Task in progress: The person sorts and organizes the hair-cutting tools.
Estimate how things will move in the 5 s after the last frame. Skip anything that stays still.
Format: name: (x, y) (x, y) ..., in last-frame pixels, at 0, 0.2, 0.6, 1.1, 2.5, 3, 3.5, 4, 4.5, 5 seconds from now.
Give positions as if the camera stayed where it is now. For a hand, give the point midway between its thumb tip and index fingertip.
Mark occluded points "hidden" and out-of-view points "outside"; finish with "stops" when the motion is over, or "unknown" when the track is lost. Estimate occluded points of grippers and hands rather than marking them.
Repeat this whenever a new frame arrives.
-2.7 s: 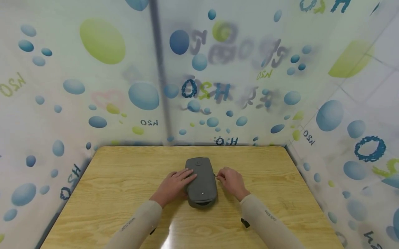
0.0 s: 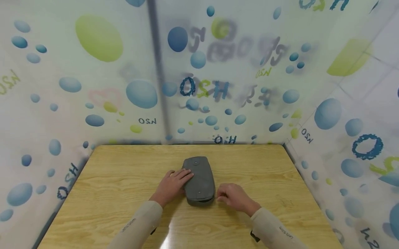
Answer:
right hand: (214, 200) (216, 197) (220, 191) (221, 192) (217, 193) (217, 179) (217, 178) (217, 182) (216, 188) (209, 192)

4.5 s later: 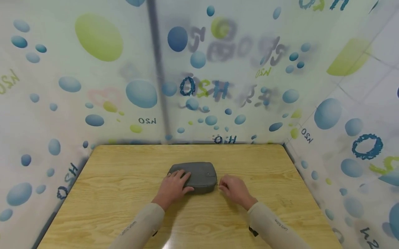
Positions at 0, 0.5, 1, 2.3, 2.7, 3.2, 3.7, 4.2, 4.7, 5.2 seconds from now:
left hand: (189, 181) (189, 181) (189, 182) (188, 186) (185, 183) (181, 178) (177, 173) (185, 171) (188, 174) (193, 175)
right hand: (216, 188) (209, 192) (207, 192) (207, 164) (205, 167) (206, 173) (206, 179) (200, 190) (210, 189) (223, 181)

